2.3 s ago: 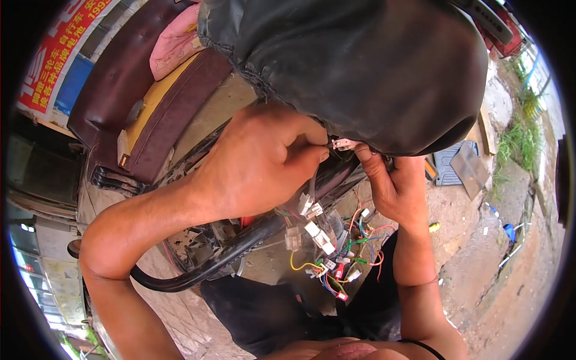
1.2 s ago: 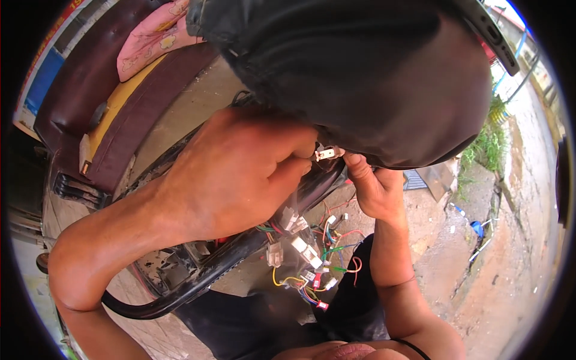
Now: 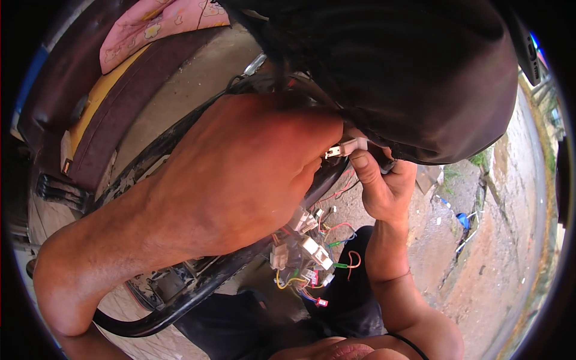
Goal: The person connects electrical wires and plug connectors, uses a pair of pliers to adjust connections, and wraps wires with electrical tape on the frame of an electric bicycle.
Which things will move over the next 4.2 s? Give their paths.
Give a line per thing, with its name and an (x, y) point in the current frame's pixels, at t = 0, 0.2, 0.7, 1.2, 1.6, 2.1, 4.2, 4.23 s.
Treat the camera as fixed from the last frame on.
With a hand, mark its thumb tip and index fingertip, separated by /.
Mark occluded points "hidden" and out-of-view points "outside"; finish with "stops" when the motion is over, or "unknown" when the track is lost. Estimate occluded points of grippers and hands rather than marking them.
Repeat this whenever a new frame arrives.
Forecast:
white plastic plug connector: (347, 148) (349, 147) (351, 156) (351, 165) (350, 164) (350, 156) (337, 155) (338, 156)
small dark-handled screwdriver: (387, 166) (387, 166) (387, 173) (381, 180) (377, 178) (375, 172) hidden hidden
left hand: (306, 162)/(308, 154) (311, 164)/(317, 152) (307, 164)/(309, 157) (310, 173)/(309, 165) (311, 173)/(311, 164) (308, 169)/(310, 160) (307, 165)/(320, 146) (308, 165)/(321, 146)
right hand: (351, 155)/(353, 130) (351, 155)/(353, 130) (350, 162)/(347, 141) (345, 168)/(343, 153) (343, 168)/(343, 151) (342, 160)/(342, 142) (339, 166)/(336, 155) (342, 168)/(338, 157)

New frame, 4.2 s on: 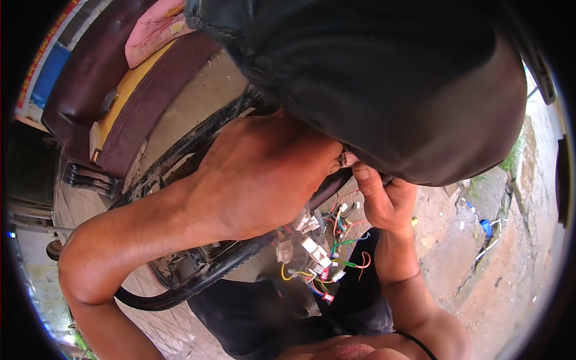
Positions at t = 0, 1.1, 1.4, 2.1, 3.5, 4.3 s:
white plastic plug connector: (348, 159) (342, 199) (342, 206) (345, 209) (353, 194) (352, 197)
small dark-handled screwdriver: hidden hidden hidden (371, 236) (386, 224) (383, 227)
left hand: (316, 168)/(329, 150) (338, 187)/(335, 180) (331, 189)/(336, 187) (325, 194)/(333, 191) (336, 180)/(337, 177) (334, 178)/(336, 178)
right hand: (353, 170)/(350, 159) (345, 210)/(347, 194) (343, 215)/(343, 200) (343, 222)/(347, 204) (358, 207)/(359, 190) (354, 210)/(357, 193)

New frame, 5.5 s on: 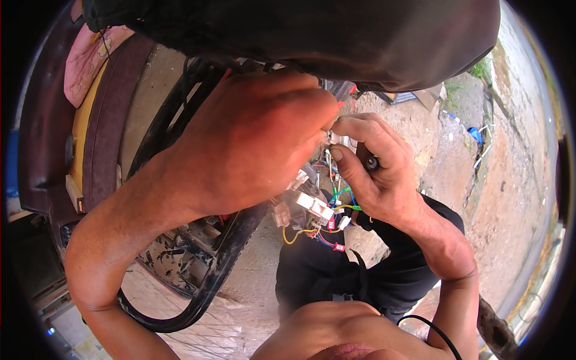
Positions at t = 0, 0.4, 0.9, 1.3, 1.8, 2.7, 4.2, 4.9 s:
white plastic plug connector: (338, 139) (340, 141) (339, 137) (340, 142) (338, 140) (341, 136) (336, 127) (295, 113)
left hand: (305, 132)/(307, 128) (307, 129)/(309, 129) (308, 130)/(310, 126) (307, 130)/(308, 126) (310, 131)/(311, 127) (307, 127)/(307, 123) (301, 121)/(295, 116) (254, 106)/(272, 88)
right hand: (341, 149)/(334, 127) (336, 154)/(334, 130) (336, 156)/(335, 133) (332, 155)/(337, 133) (331, 156)/(337, 131) (338, 153)/(343, 128) (336, 149)/(346, 119) (300, 141)/(319, 103)

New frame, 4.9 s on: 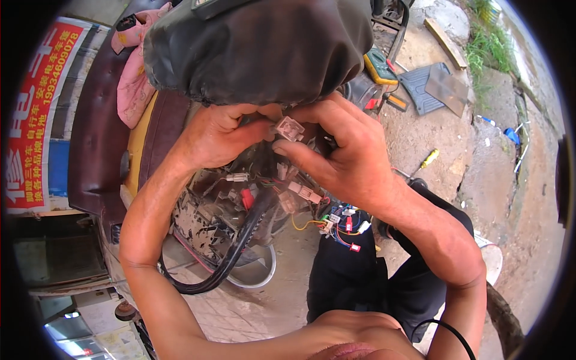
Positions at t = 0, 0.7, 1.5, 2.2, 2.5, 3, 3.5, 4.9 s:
white plastic plug connector: (290, 129) (290, 120) (299, 119) (313, 126) (313, 119) (325, 111) (334, 132) (322, 148)
dark wire with metal terminal: hidden hidden hidden hidden hidden (294, 118) (311, 135) (315, 131)
left hand: (266, 127)/(278, 113) (268, 127)/(278, 115) (273, 125)/(280, 115) (282, 133)/(285, 127) (281, 128)/(287, 121) (273, 127)/(275, 119) (284, 136)/(280, 131) (302, 136)/(308, 126)
right hand: (287, 146)/(295, 120) (288, 137)/(298, 113) (300, 135)/(314, 114) (299, 136)/(307, 119) (298, 131)/(309, 114) (312, 122)/(322, 109) (329, 138)/(326, 127) (331, 128)/(325, 133)

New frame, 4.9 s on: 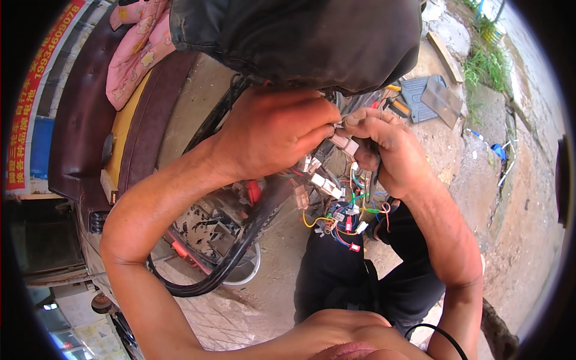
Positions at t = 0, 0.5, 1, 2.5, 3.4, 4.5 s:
white plastic plug connector: (344, 143) (345, 144) (346, 142) hidden hidden (348, 124)
small dark-handled screwdriver: (375, 165) (375, 170) (374, 174) (356, 173) (363, 170) (389, 134)
left hand: (323, 128)/(333, 119) (323, 125)/(330, 116) (323, 124)/(331, 111) (325, 124)/(336, 110) (327, 120)/(338, 109) (310, 119)/(316, 112)
right hand: (353, 124)/(346, 129) (349, 124)/(343, 129) (349, 123)/(342, 126) (344, 125)/(328, 138) (349, 129)/(331, 138) (353, 133)/(355, 126)

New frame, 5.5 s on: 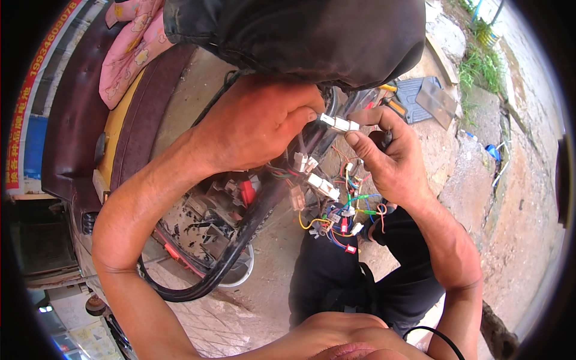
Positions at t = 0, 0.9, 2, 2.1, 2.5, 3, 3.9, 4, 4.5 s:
white plastic plug connector: (342, 124) (341, 127) (307, 121) (306, 120) (335, 113) (337, 119) (340, 123) (342, 126) (346, 124)
small dark-handled screwdriver: (385, 140) (382, 145) (359, 144) (360, 142) (364, 140) (367, 139) stops
left hand: (308, 111)/(314, 106) (316, 120)/(320, 114) (275, 101)/(290, 88) (273, 99)/(288, 86) (298, 105)/(306, 96) (313, 113)/(315, 107) (312, 121)/(319, 115) stops
right hand: (349, 137)/(355, 131) (346, 141)/(353, 135) (314, 142)/(326, 106) (315, 140)/(327, 104) (343, 130)/(348, 106) (343, 133)/(347, 110) (341, 138)/(343, 112) (339, 140)/(340, 115) (342, 135)/(342, 114)

